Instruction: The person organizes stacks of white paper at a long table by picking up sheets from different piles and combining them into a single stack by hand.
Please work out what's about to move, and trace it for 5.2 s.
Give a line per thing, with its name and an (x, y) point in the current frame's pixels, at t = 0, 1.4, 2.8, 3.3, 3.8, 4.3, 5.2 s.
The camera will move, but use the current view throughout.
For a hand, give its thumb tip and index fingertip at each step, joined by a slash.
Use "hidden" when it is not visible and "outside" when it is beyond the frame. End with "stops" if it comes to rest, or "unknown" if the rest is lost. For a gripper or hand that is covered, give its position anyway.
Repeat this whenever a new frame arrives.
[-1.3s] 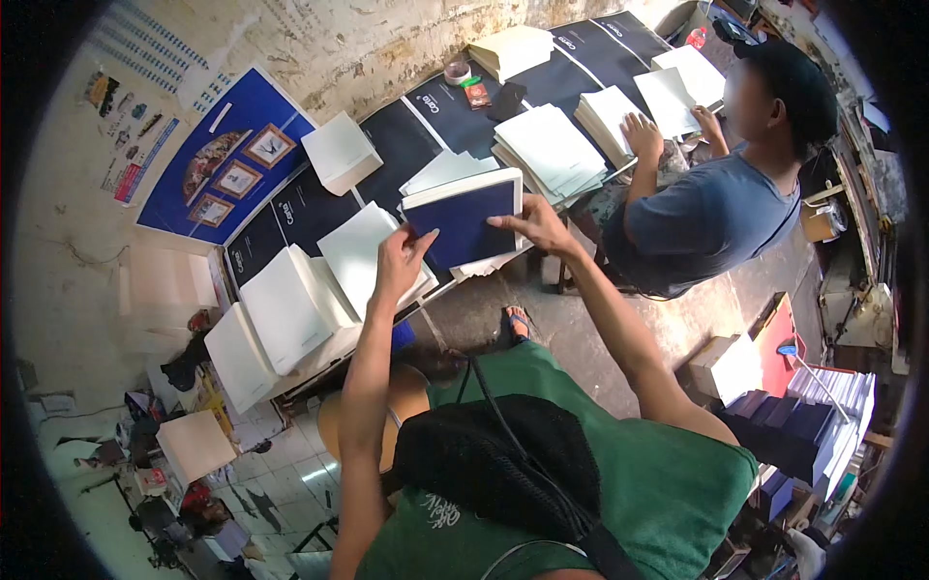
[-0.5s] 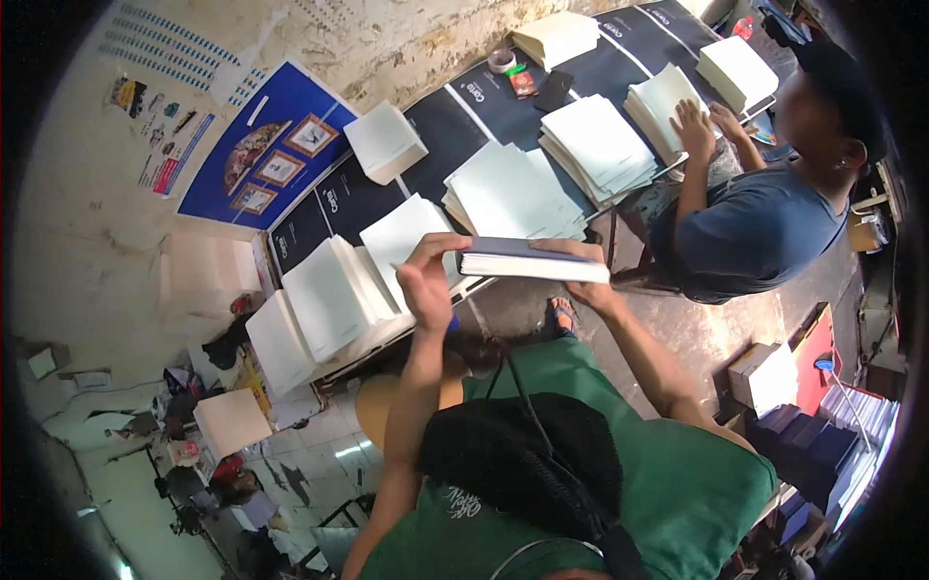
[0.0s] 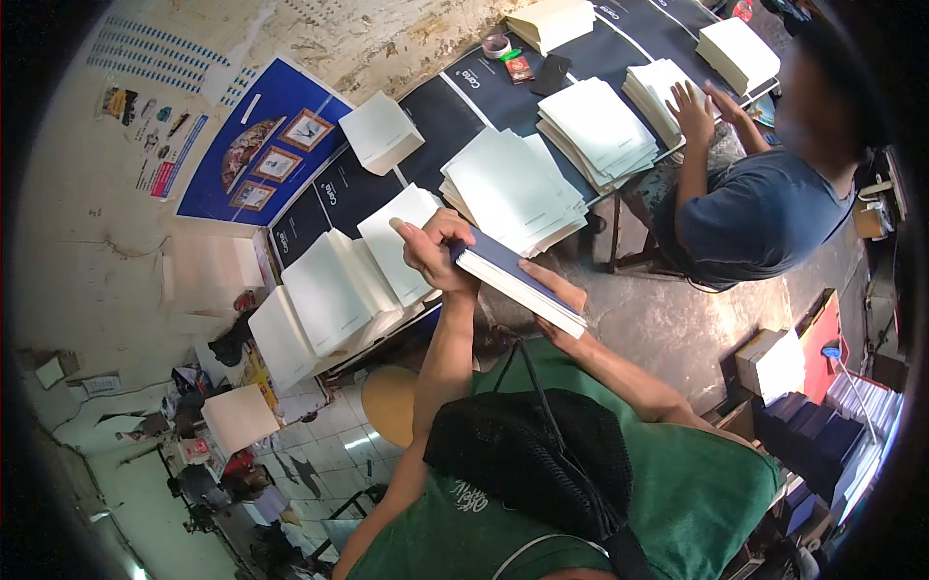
dark blue hardcover book case: (515, 270) (507, 278) (505, 278) (498, 277) (485, 259) (443, 275) (456, 307)
block of white paper sheets: (520, 293) (512, 298) (512, 299) (510, 235) (543, 231) (485, 228) (452, 258)
left hand: (404, 242)/(465, 233) (409, 250)/(459, 258) (428, 255)/(430, 227) (387, 195)/(436, 227) (438, 275)/(449, 267) (440, 301)/(379, 283) (373, 327)/(367, 292)
right hand: (527, 298)/(526, 267) (526, 300)/(523, 270) (527, 304)/(523, 270) (518, 295)/(520, 281) (545, 217)/(517, 235) (487, 238)/(488, 254) (523, 312)/(497, 263)

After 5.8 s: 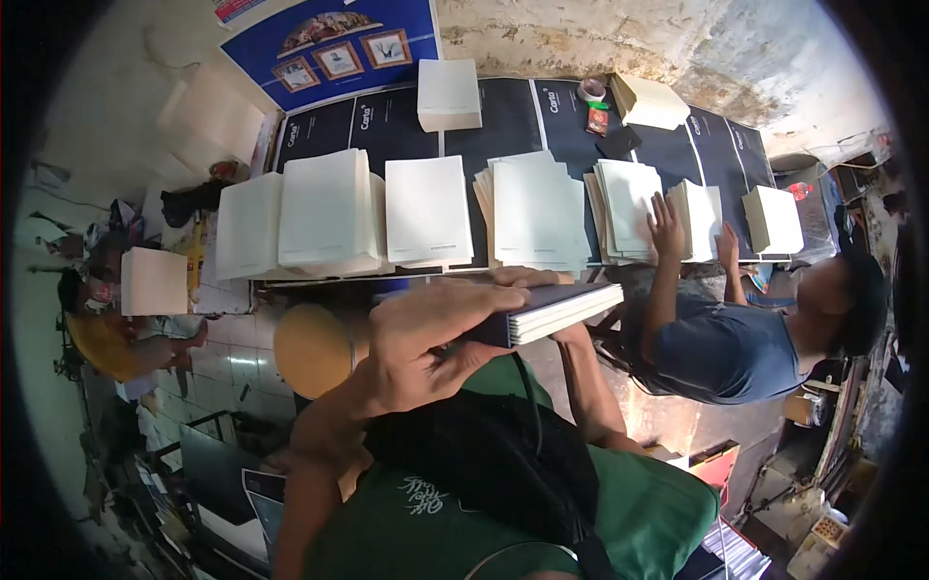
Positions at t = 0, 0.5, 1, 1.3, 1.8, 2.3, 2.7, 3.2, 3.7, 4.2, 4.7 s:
dark blue hardcover book case: (534, 302) (500, 295) (508, 297) (509, 299) (512, 301) (567, 273) (591, 246) (543, 223) (565, 252) (604, 278) (605, 248)
block of white paper sheets: (566, 313) (568, 336) (553, 338) (553, 342) (551, 338) (576, 295) (588, 251) (548, 220) (558, 260) (608, 279) (599, 257)
left hand: (509, 338)/(511, 289) (522, 370)/(530, 322) (500, 359)/(504, 317) (497, 354)/(506, 324) (495, 346)/(505, 319) (542, 283)/(552, 257) (573, 225)/(580, 194) (526, 177)/(522, 172) (555, 152)/(559, 199) (619, 219)/(629, 184) (620, 198)/(597, 233)
right hand: (533, 330)/(517, 283) (535, 335)/(514, 278) (534, 325)/(527, 278) (535, 326)/(531, 282) (536, 321)/(530, 282) (570, 298)/(570, 276) (583, 281)/(593, 261) (559, 253)/(565, 240) (542, 294)/(558, 267) (571, 324)/(594, 286) (582, 275)/(597, 262)

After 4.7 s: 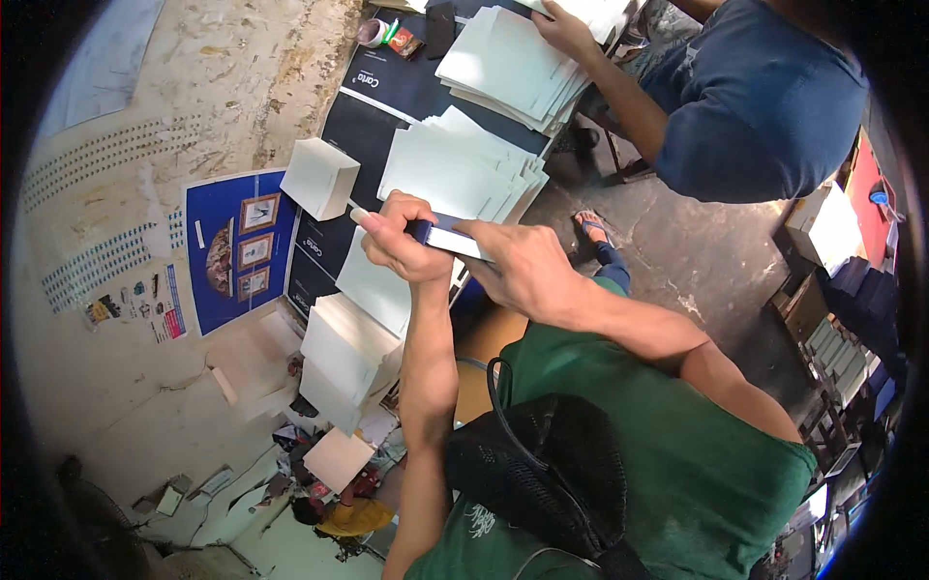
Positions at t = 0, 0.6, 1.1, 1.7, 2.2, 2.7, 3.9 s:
dark blue hardcover book case: (450, 226) (464, 214) (467, 215) (467, 227) (469, 223) (460, 242) (426, 317)
block of white paper sheets: (454, 242) (470, 242) (473, 239) (470, 250) (472, 246) (471, 258) (416, 269)
left hand: (367, 217)/(430, 223) (448, 253)/(443, 224) (455, 251)/(451, 224) (453, 259)/(450, 236) (455, 256)/(453, 232) (455, 271)/(448, 239) (403, 317)/(363, 280)
right hand: (471, 263)/(470, 235) (493, 251)/(490, 234) (499, 247)/(488, 231) (497, 258)/(489, 240) (497, 255)/(490, 239) (500, 268)/(483, 248) (473, 377)/(454, 193)

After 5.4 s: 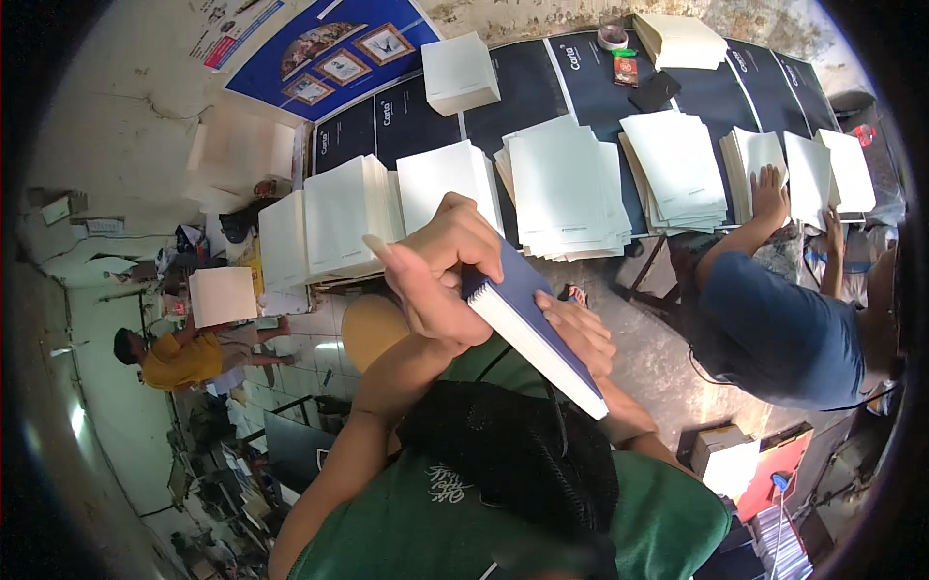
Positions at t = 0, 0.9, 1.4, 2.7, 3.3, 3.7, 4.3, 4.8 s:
dark blue hardcover book case: (525, 297) (542, 295) (538, 244) (564, 214) (501, 198) (420, 344) (316, 538) outside
block of white paper sheets: (537, 348) (569, 293) (605, 247) (609, 218) (580, 226) (608, 217) (456, 233) (393, 312)
left hand: (372, 262)/(485, 277) (458, 173)/(513, 222) (484, 210)/(508, 213) (592, 274)/(597, 227) (473, 209)/(471, 181) (505, 249)/(508, 227) (326, 540)/(321, 540) outside
right hand: (543, 332)/(546, 311) (546, 299)/(564, 277) (606, 230)/(579, 233) (617, 212)/(594, 222) (607, 227)/(603, 232) (610, 226)/(611, 216) (436, 278)/(435, 268) (390, 310)/(393, 297)

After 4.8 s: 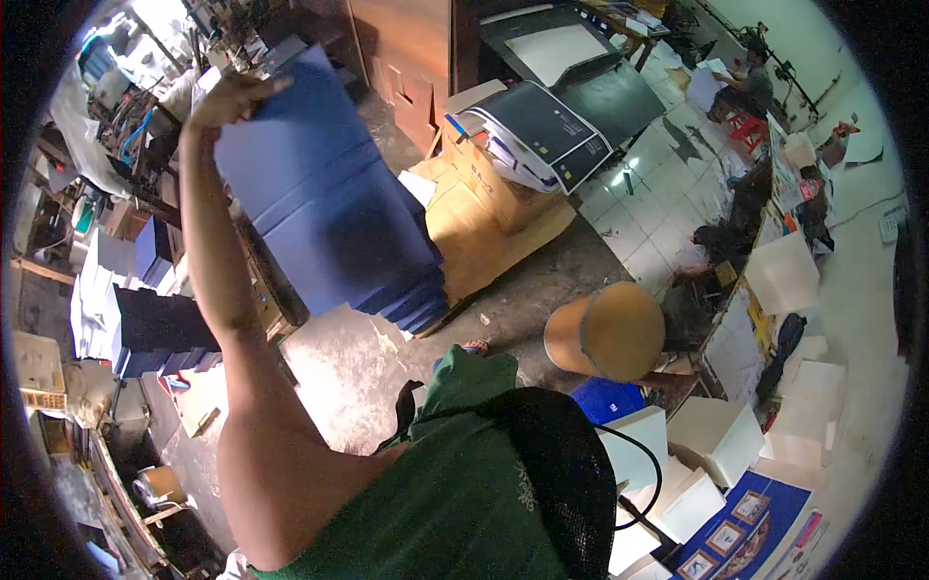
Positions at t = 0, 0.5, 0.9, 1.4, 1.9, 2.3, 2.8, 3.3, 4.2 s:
dark blue hardcover book case: (302, 181) (361, 220) hidden hidden hidden hidden hidden hidden hidden
block of white paper sheets: (633, 449) (621, 488) (585, 550) outside outside outside outside outside outside
left hand: (282, 85)/(266, 101) (458, 131)/(475, 117) (621, 522)/(612, 524) outside outside outside outside outside outside
right hand: (636, 460)/(637, 459) (625, 518)/(626, 516) (575, 573)/(576, 561) outside outside outside outside outside outside

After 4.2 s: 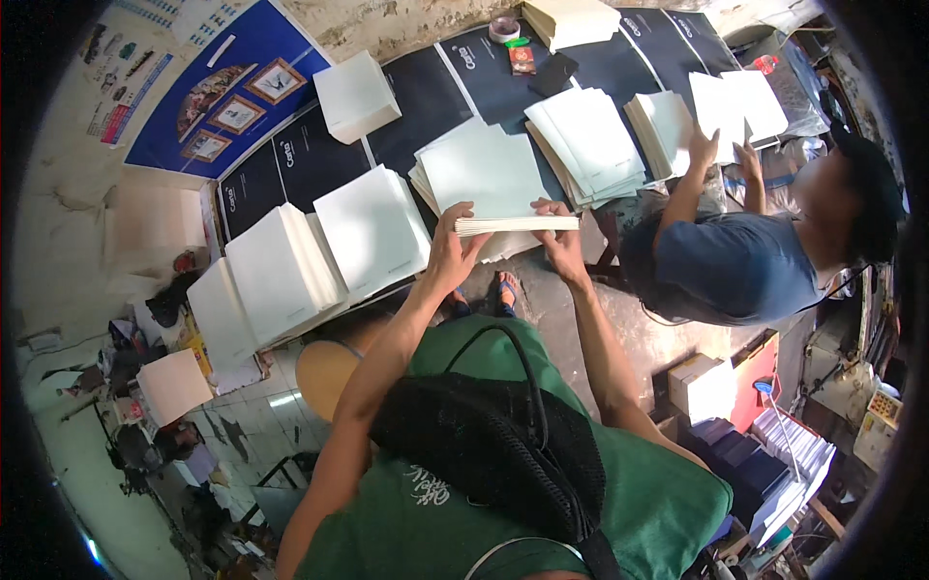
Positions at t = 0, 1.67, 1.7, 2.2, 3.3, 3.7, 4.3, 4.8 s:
block of white paper sheets: (512, 231) (374, 191) (369, 198) (389, 220) (369, 313) (362, 312) (396, 225) (393, 223)
left hand: (488, 230)/(472, 206) (345, 225)/(340, 217) (347, 232)/(341, 222) (365, 248)/(348, 233) (209, 375)/(295, 334) (207, 381)/(289, 329) (390, 243)/(369, 226) (392, 232)/(375, 222)
right hand: (535, 226)/(540, 203) (420, 198)/(414, 173) (417, 201)/(410, 177) (409, 218)/(409, 191) (437, 349)/(439, 271) (441, 342)/(429, 271) (409, 225)/(408, 209) (421, 210)/(414, 183)

